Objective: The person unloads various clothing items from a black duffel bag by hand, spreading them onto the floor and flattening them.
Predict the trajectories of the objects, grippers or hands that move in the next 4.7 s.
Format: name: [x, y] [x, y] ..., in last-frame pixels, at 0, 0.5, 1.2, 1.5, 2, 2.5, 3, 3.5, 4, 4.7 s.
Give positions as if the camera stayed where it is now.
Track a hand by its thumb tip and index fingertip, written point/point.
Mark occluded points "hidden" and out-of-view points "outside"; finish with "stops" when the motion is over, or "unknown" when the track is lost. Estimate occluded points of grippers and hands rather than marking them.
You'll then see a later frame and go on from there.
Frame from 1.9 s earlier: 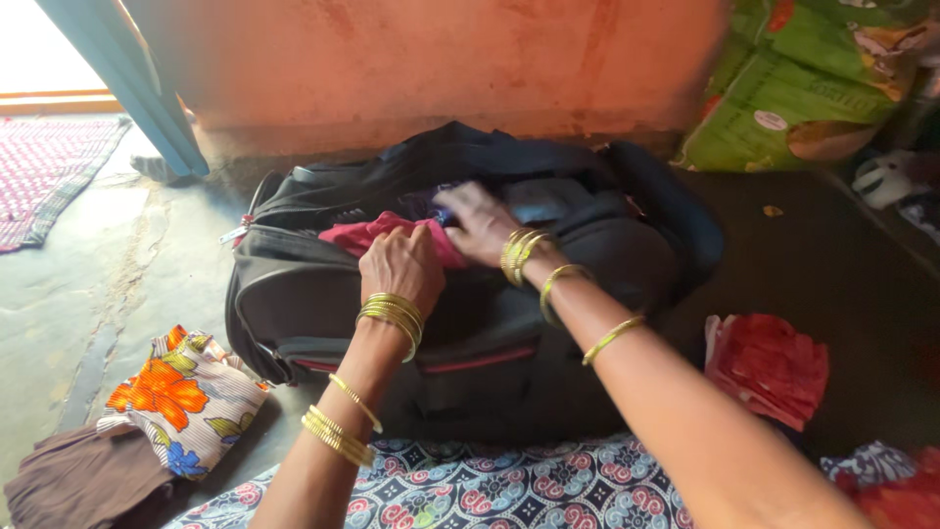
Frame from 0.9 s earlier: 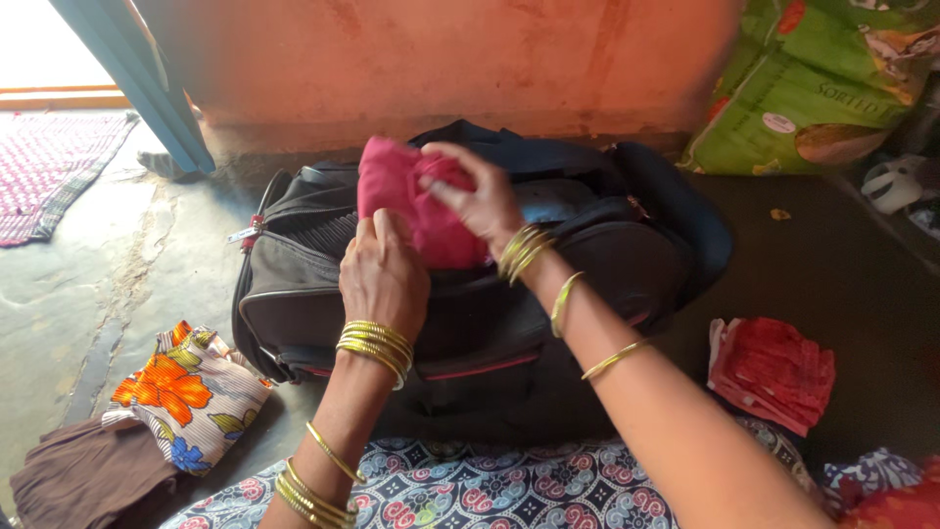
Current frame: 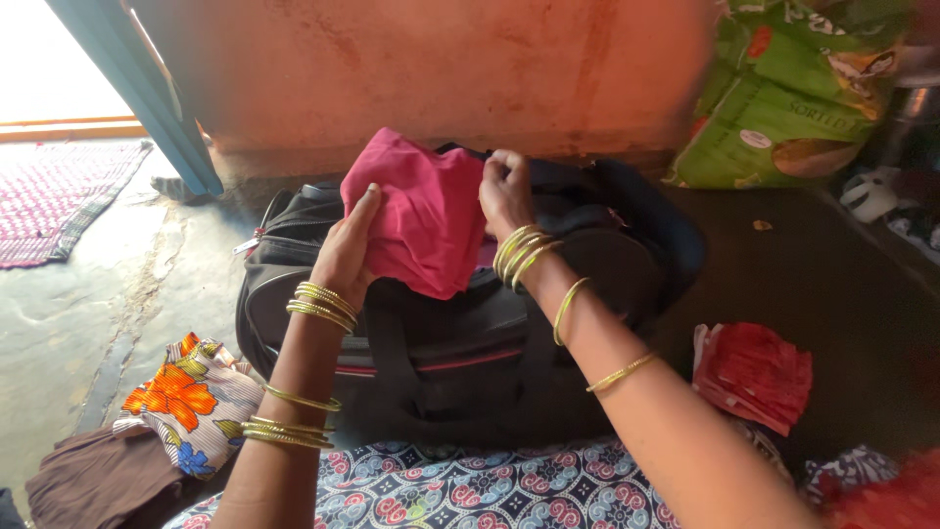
crimson folded garment: [420, 213] [411, 215] [456, 197] [466, 198] [454, 224] [457, 196] [444, 203] [491, 187] [467, 187] [479, 186]
left hand: [373, 188]/[399, 195] [368, 200]/[402, 193] [401, 214]/[419, 240] [404, 207]/[426, 234] [370, 176]/[396, 203] [438, 197]/[446, 182] [445, 213]/[429, 182] [454, 236]/[427, 238] [455, 215]/[471, 220] [426, 215]/[442, 231]
right hand: [487, 153]/[495, 155] [448, 182]/[444, 186] [509, 140]/[519, 108] [503, 139]/[487, 124] [495, 164]/[492, 139] [530, 150]/[526, 129] [467, 173]/[500, 173] [510, 166]/[545, 159] [503, 165]/[509, 163] [529, 157]/[527, 165]

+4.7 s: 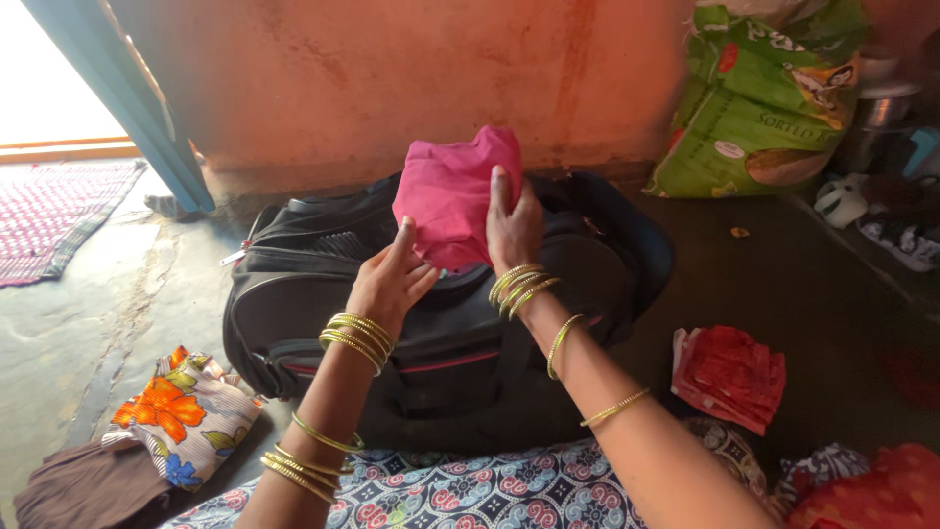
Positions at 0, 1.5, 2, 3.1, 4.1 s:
crimson folded garment: [455, 198] [393, 259] [380, 261] [49, 398] [59, 506]
left hand: [403, 227]/[421, 242] [370, 209]/[374, 211] [359, 208]/[352, 228] outside/[28, 380] outside
right hand: [501, 171]/[502, 178] [404, 223]/[407, 206] [389, 240]/[406, 218] [70, 369]/[84, 348] [119, 449]/[141, 414]

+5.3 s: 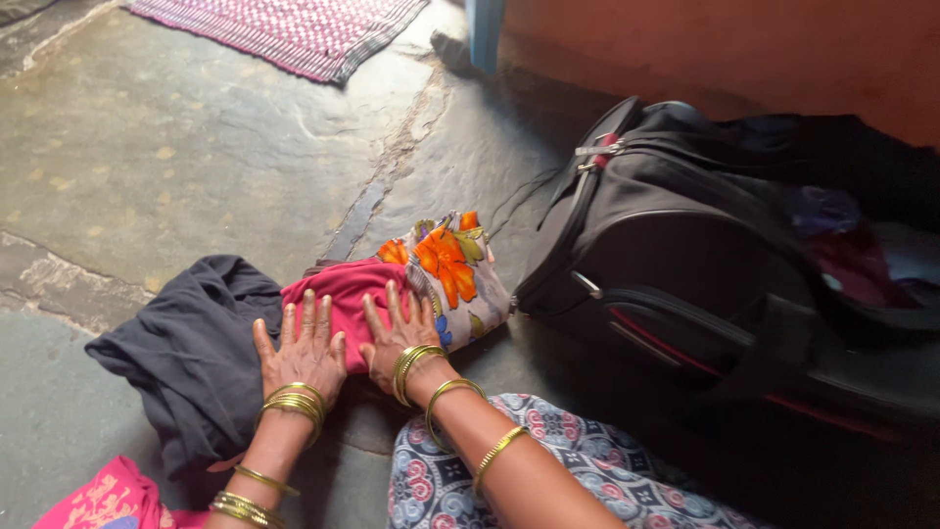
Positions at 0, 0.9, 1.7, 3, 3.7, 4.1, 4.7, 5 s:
crimson folded garment: [347, 306] [427, 361] stops
mint green folded garment: [901, 294] [901, 294] [842, 291] [857, 266] outside outside outside outside
left hand: [337, 335]/[322, 295] [726, 157]/[727, 153] [771, 231]/[753, 213] [723, 232]/[711, 182] [698, 220]/[713, 175] [764, 167]/[762, 148] [812, 159]/[892, 144] [868, 172]/outside
right hand: [362, 350]/[367, 294] [817, 182]/[801, 182] [761, 296]/[772, 267] [788, 248]/[784, 230] [900, 199]/[877, 184] outside outside outside

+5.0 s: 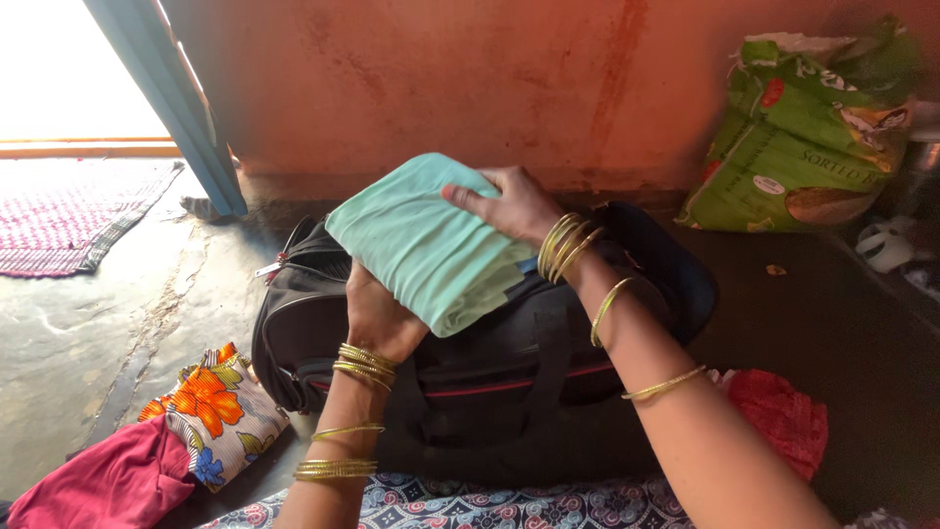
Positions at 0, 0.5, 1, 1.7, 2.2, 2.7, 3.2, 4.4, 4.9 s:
mint green folded garment: [429, 242] [420, 242] [436, 249] [455, 259] [460, 248] [472, 263] [474, 268] [395, 249] outside
left hand: [367, 230]/[427, 210] [375, 239]/[434, 220] [416, 253]/[465, 237] [418, 260]/[439, 251] [430, 256]/[445, 255] [471, 265]/[472, 259] [432, 246]/[456, 262] [346, 230]/[373, 243] outside
right hand: [443, 191]/[450, 187] [459, 200]/[483, 176] [450, 300]/[436, 218] [481, 242]/[488, 213] [489, 239]/[525, 203] [490, 238]/[489, 233] [495, 244]/[504, 241] [426, 217]/[428, 219] outside/[50, 402]

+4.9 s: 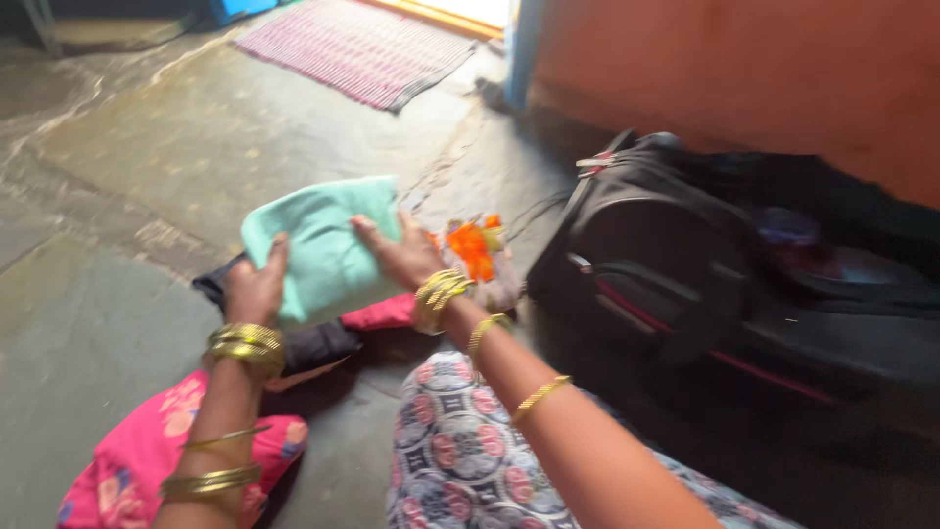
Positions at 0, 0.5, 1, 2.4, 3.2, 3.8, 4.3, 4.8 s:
mint green folded garment: [326, 250] [262, 319] [266, 289] [374, 284] stops
black duffel bag: [742, 309] [742, 309] [742, 309] [742, 309] [749, 323] [789, 340] [796, 341] [816, 345]
left hand: [286, 238]/[282, 264] [217, 319]/[211, 330] [235, 282]/[208, 262] [369, 208]/[364, 197] [583, 188]/[556, 203] [609, 218]/[599, 221] [670, 178]/[666, 156] [776, 274]/[729, 282]
right hand: [356, 221]/[388, 213] [275, 294]/[320, 271] [293, 279]/[324, 236] [660, 161]/[644, 160] [846, 297]/[867, 303] [873, 332]/[900, 334] [745, 283]/[753, 266] [755, 303]/[768, 284]

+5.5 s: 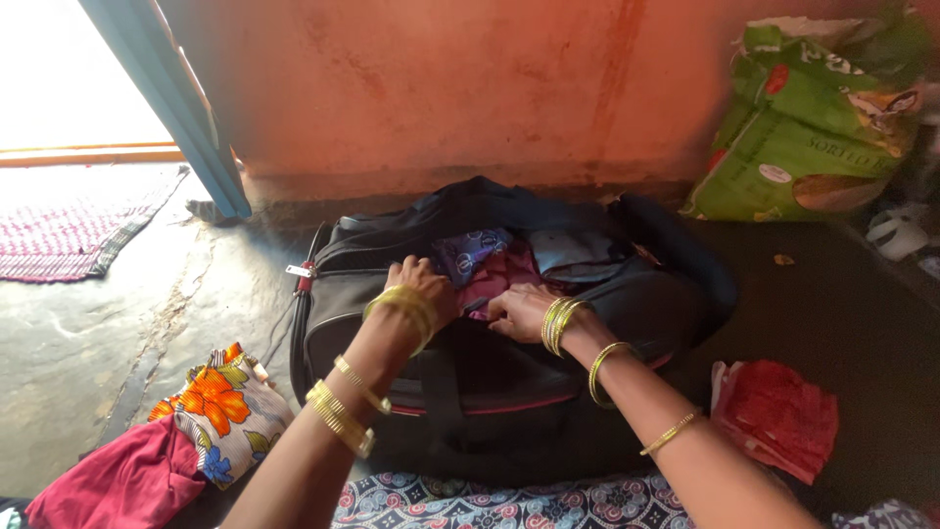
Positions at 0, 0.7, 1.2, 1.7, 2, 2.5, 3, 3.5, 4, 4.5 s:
bright pink folded garment: [477, 310] [488, 327] [490, 325] [491, 317] [491, 321] [493, 294] [503, 221] [428, 245] [425, 261] [436, 269]
left hand: [457, 307]/[442, 301] [488, 348]/[482, 344] [499, 358]/[484, 343] [496, 365]/[491, 332] [497, 365]/[492, 331] [498, 335]/[477, 331] [471, 278]/[461, 281] [397, 201]/[444, 199] [383, 256]/[425, 228] [342, 266]/[415, 236]
right hand: [494, 330]/[492, 320] [501, 342]/[511, 324] [501, 336]/[503, 314] [502, 337]/[508, 319] [504, 335]/[504, 327] [506, 289]/[500, 289] [517, 177]/[514, 167] [410, 222]/[386, 202] [428, 203]/[409, 212] [449, 210]/[456, 206]

